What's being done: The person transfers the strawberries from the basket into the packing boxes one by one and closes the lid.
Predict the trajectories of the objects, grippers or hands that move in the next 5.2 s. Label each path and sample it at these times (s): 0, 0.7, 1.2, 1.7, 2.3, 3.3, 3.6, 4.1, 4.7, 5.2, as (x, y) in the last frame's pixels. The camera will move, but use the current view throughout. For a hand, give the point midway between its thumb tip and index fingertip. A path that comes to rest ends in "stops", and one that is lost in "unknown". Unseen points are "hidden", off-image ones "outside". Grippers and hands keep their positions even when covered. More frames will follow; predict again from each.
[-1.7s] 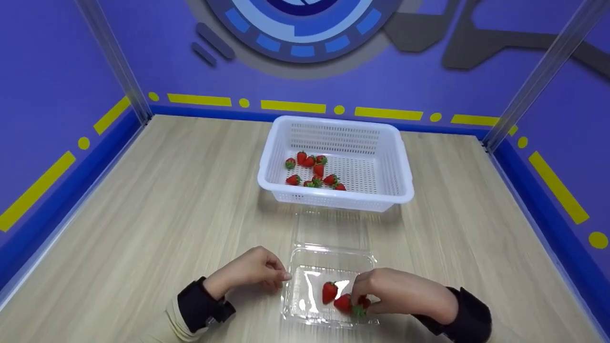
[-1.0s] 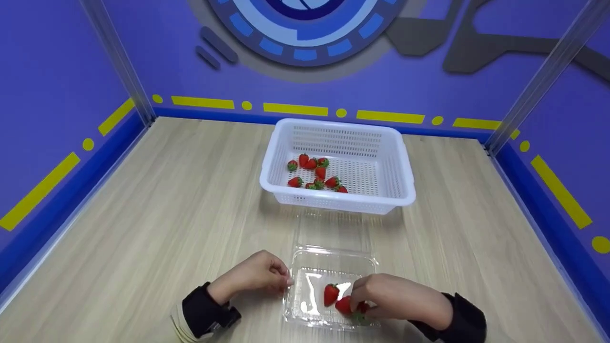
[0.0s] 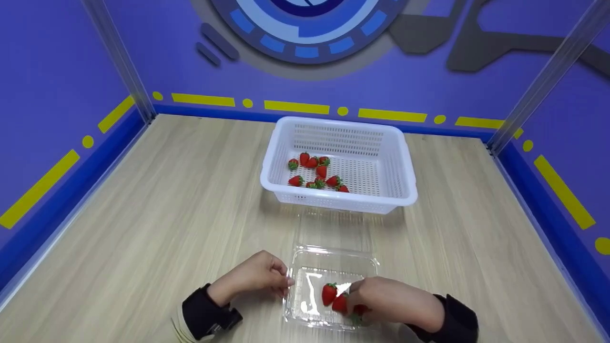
left hand: (294, 287) (296, 289) (288, 267) (278, 212) (269, 129) (271, 143) (274, 157) stops
right hand: (362, 320) (366, 316) (366, 291) (381, 231) (374, 138) (353, 134) (350, 153) (340, 171) (337, 183) (337, 186)

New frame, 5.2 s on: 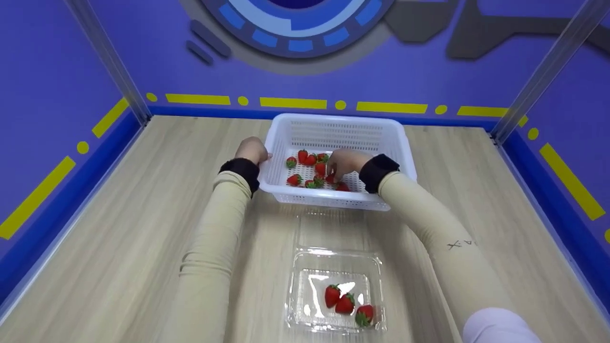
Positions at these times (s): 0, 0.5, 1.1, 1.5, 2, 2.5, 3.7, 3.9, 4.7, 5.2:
red strawberry: (332, 178) (333, 176) (347, 150) (362, 150) (369, 209) (359, 284) (349, 286) stops
left hand: (271, 159) (270, 160) (274, 158) (281, 164) (290, 240) (294, 275) (296, 277) (296, 269) (266, 162) (269, 161)
right hand: (337, 182) (337, 181) (349, 158) (363, 160) (372, 218) (362, 290) (353, 291) (353, 295) (347, 233) (345, 130)

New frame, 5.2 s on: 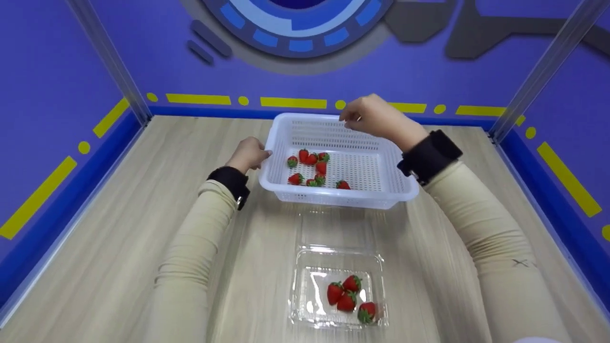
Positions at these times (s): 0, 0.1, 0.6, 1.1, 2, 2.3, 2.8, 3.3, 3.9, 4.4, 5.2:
red strawberry: (321, 168) (321, 168) (321, 168) (321, 168) (320, 169) (322, 170) (323, 170) (324, 169) (330, 159) (347, 139) (370, 194)
left hand: (271, 160) (272, 161) (274, 164) (274, 164) (274, 164) (274, 165) (276, 166) (275, 165) (273, 162) (283, 137) (287, 195)
right hand: (346, 130) (343, 127) (331, 147) (324, 162) (324, 170) (324, 172) (323, 173) (324, 171) (330, 162) (344, 143) (371, 201)

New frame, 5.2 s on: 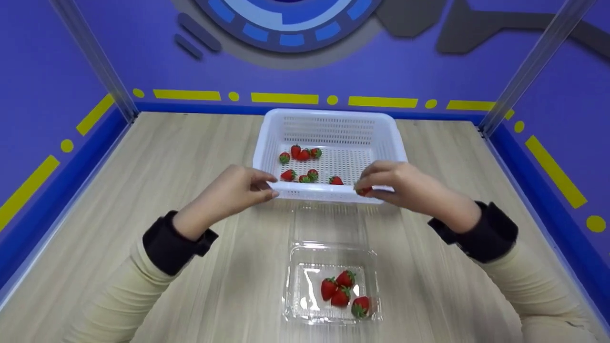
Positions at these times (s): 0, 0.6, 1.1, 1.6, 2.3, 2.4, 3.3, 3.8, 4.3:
red strawberry: (364, 191) (369, 244) (361, 278) (359, 290) stops
left hand: (280, 193) (290, 247) (288, 270) (291, 273) (290, 275) (291, 275) (289, 277) (285, 235) (272, 160)
right hand: (365, 198) (372, 255) (362, 286) (362, 298) (358, 302) (357, 302) (355, 299) (362, 260) (368, 187)

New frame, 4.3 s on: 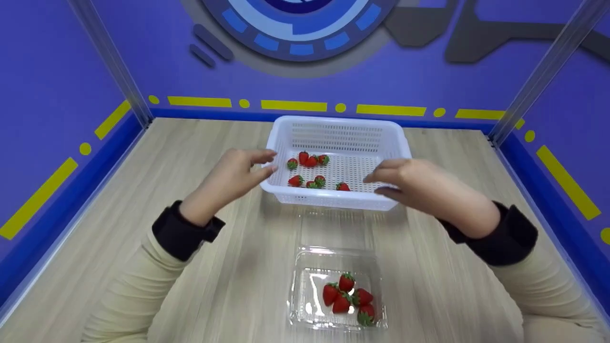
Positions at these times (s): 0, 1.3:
right hand: (374, 193) (344, 128)

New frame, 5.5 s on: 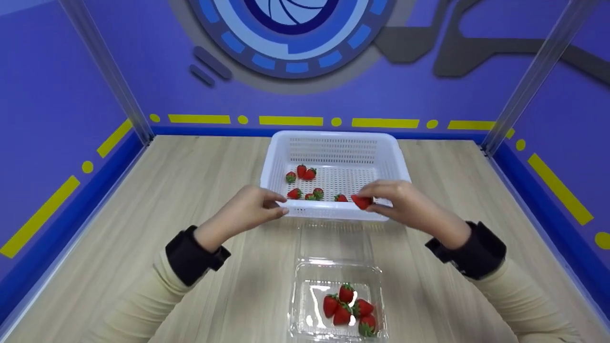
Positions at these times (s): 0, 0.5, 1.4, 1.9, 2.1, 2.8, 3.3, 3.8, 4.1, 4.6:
red strawberry: (362, 201) (365, 255) (356, 292) (361, 296) (362, 297) (358, 293) stops
left hand: (289, 211) (289, 254) (294, 284) (297, 290) (298, 291) (298, 291) (298, 289) (274, 203) (270, 156) (269, 164)
right hand: (365, 207) (367, 262) (360, 297) (367, 301) (370, 301) (366, 293) (365, 293) (355, 267) (339, 190) (321, 131)

